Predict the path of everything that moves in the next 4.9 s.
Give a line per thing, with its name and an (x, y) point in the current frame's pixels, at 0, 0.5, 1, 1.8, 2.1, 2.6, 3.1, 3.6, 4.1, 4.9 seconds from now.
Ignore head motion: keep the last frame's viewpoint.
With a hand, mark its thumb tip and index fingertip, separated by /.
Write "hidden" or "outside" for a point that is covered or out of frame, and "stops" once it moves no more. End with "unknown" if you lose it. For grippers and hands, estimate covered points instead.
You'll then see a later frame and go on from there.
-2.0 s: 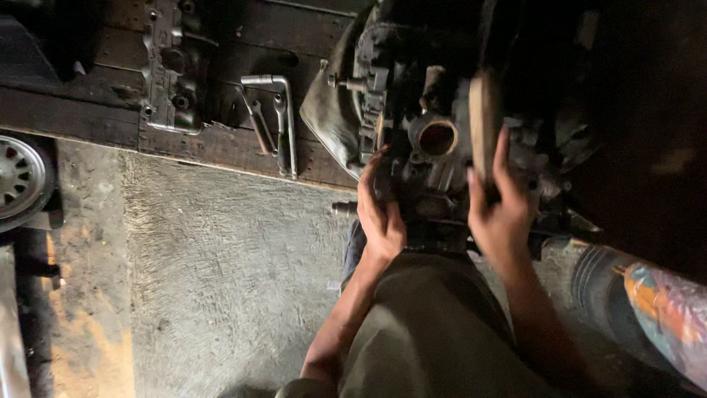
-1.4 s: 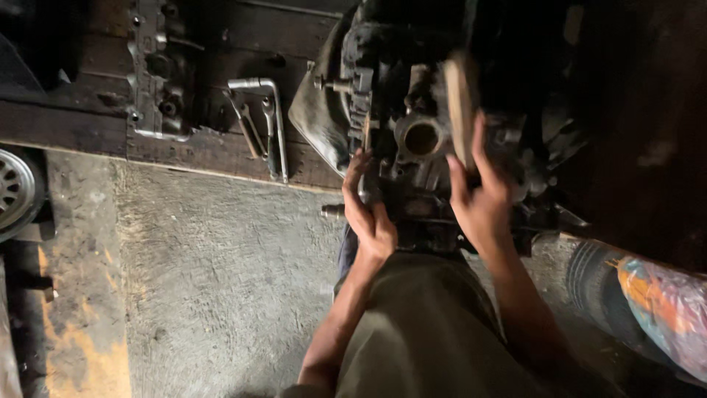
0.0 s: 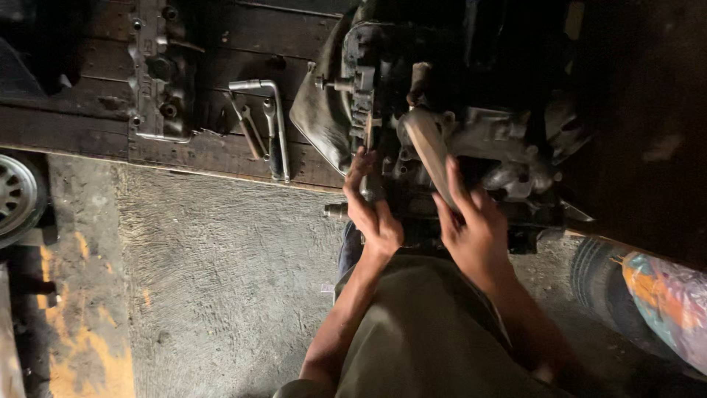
wooden-handled wire brush: (433, 160) (403, 149) (412, 170) (436, 167) (407, 124) (433, 145) (432, 116) (457, 147) (459, 122) (406, 113)
left hand: (371, 188)/(367, 161) (371, 191)/(352, 163) (376, 199)/(344, 174) (374, 197)/(347, 166) (375, 198)/(354, 162) (370, 188)/(360, 158) (374, 197)/(359, 161) (374, 199)/(349, 160) (373, 200)/(358, 166) (375, 200)/(345, 164)
right hand: (433, 195)/(449, 158) (415, 189)/(420, 153) (429, 203)/(432, 167) (441, 201)/(452, 165) (422, 167)/(429, 128) (438, 184)/(452, 146) (435, 158)/(452, 118) (456, 183)/(476, 145) (457, 169)/(479, 130) (420, 155)/(428, 117)

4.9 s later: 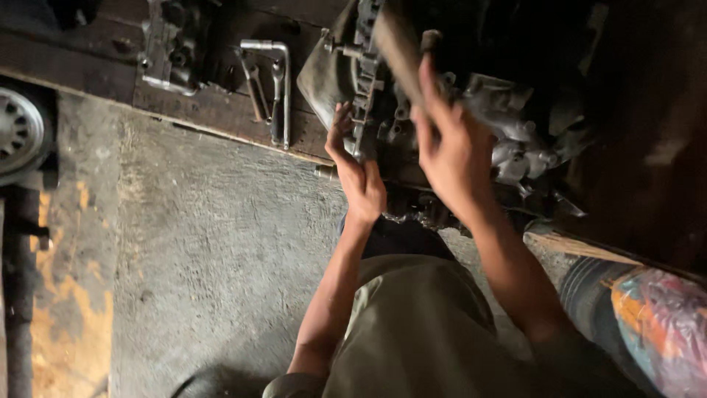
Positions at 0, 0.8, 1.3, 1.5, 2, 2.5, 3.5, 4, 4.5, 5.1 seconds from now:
wooden-handled wire brush: (405, 64) (449, 164) (364, 134) (437, 173) (452, 155) (453, 154) (276, 165) (280, 103) (244, 89) (228, 93)
thin metal scraper with round wooden handle: (253, 91) (253, 91) (253, 91) (253, 91) (253, 91) (253, 91) (253, 91) (253, 91) (253, 91) (209, 76)
left hand: (364, 159)/(338, 114) (332, 206)/(312, 182) (296, 188)/(285, 153) (283, 188)/(271, 156) (331, 182)/(314, 151) (365, 174)/(348, 134) (269, 197)/(254, 170) (221, 149)/(215, 126) (177, 125)/(174, 106) (132, 111)/(138, 92)
right hand: (415, 114)/(427, 68) (469, 217)/(483, 167) (399, 170)/(397, 141) (488, 213)/(492, 187) (489, 172)/(493, 148) (485, 172)/(486, 152) (324, 198)/(331, 180) (300, 139)/(306, 123) (261, 119)/(264, 105) (257, 110)/(260, 91)

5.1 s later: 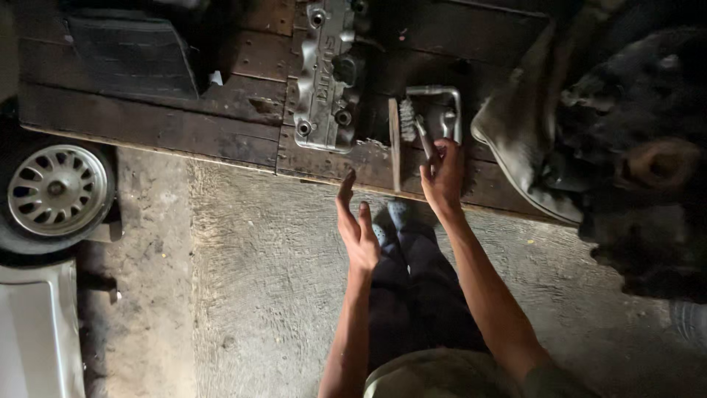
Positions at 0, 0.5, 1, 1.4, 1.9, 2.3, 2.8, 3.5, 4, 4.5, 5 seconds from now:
thin metal scraper with round wooden handle: (428, 146) (530, 235) (648, 318) outside outside outside outside outside outside outside outside
left hand: (360, 201)/(348, 173) (436, 218)/(420, 193) (502, 270)/(511, 258) (597, 288)/(599, 281) outside outside outside outside outside outside outside
right hand: (426, 164)/(438, 145) (511, 236)/(516, 224) (637, 302)/(632, 289) outside/(694, 320) outside outside outside outside outside outside outside

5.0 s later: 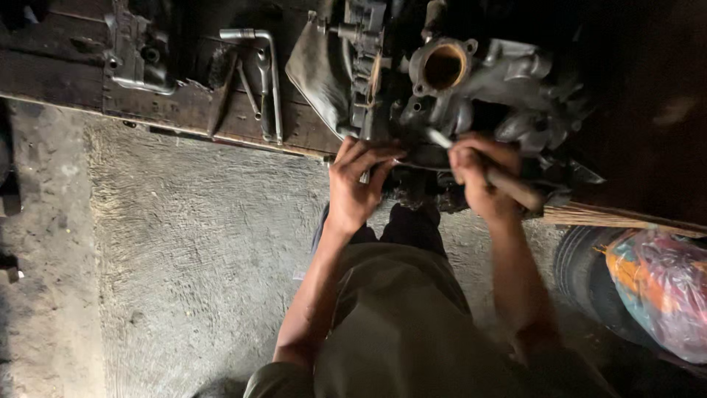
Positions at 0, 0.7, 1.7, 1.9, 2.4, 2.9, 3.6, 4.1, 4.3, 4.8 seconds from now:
thin metal scraper with round wooden handle: (481, 166) (469, 161) (433, 17) outside (374, 93) (362, 115) (521, 141) (428, 254) (372, 265) (316, 211)
left hand: (392, 162)/(399, 150) (374, 182)/(375, 147) (344, 164)/(346, 141) (348, 158)/(350, 135) (344, 156)/(347, 138) (347, 160)/(351, 145) (355, 133)/(367, 124) (340, 128)/(355, 124) (334, 137)/(353, 133) (317, 114)/(332, 115)
right hand: (460, 153)/(452, 166) (442, 152)/(436, 160) (389, 37)/(422, 52) outside/(432, 16) (365, 98)/(393, 93) (354, 126)/(367, 116) (568, 122)/(521, 146) (424, 234)/(426, 217) (380, 244)/(383, 221) (320, 192)/(326, 177)

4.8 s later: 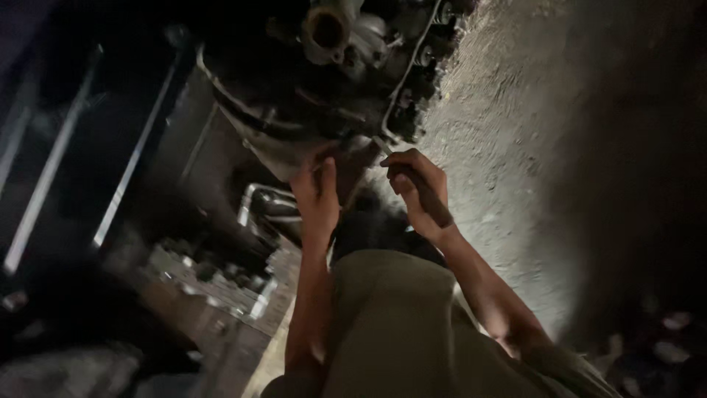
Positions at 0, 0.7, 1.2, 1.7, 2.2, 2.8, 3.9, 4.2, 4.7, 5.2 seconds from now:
thin metal scraper with round wooden handle: (411, 180) (355, 143) (377, 127) (356, 131) (365, 135) (367, 135) (379, 153) (328, 161) (378, 139) (371, 128)
left hand: (329, 159)/(333, 147) (296, 105)/(302, 90) (301, 100)/(305, 80) (305, 86)/(304, 65) (294, 89)/(293, 68) (293, 96)/(289, 75) (306, 97)/(301, 74) (303, 99)/(301, 77) (311, 97)/(306, 75) (303, 97)/(299, 74)
right hand: (396, 171)/(385, 162) (345, 148)/(345, 136) (371, 123)/(358, 125) (353, 119)/(349, 126) (370, 127)/(358, 125) (374, 124)/(365, 127) (361, 135)/(357, 134) (340, 143)/(334, 147) (368, 136)/(364, 137) (375, 117)/(364, 130)

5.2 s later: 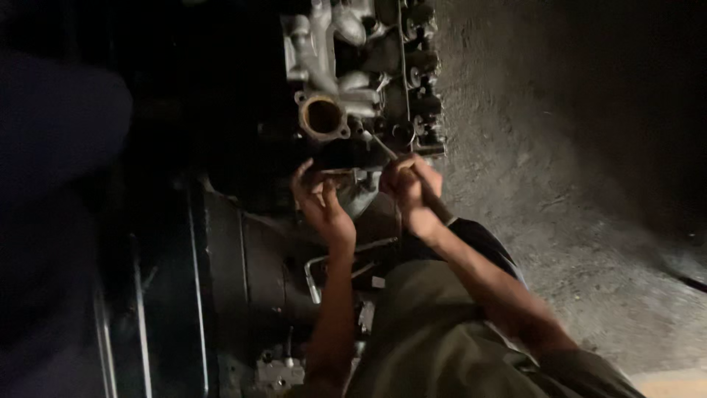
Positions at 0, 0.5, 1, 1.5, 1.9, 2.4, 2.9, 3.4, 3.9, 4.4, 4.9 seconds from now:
thin metal scraper with round wooden handle: (411, 177) (399, 179) (418, 168) (406, 193) (416, 192) (428, 168) (421, 179) (440, 113) (432, 98) (436, 88) (422, 73)
left hand: (327, 180)/(311, 162) (334, 180)/(317, 161) (330, 189)/(313, 171) (321, 191)/(303, 175) (321, 214)/(303, 199) (336, 189)/(316, 170) (335, 205)/(314, 190) (341, 209)/(324, 203) (372, 197)/(347, 204) (372, 221)/(348, 228) (400, 200)/(371, 207)
right hand: (411, 167)/(403, 181) (392, 172)/(385, 175) (418, 159)/(409, 173) (395, 182)/(386, 190) (406, 180)/(399, 186) (427, 157)/(419, 170) (406, 167)/(399, 178) (419, 124)/(413, 125) (406, 110)/(406, 115) (398, 95)/(398, 104) (398, 82)/(403, 89)

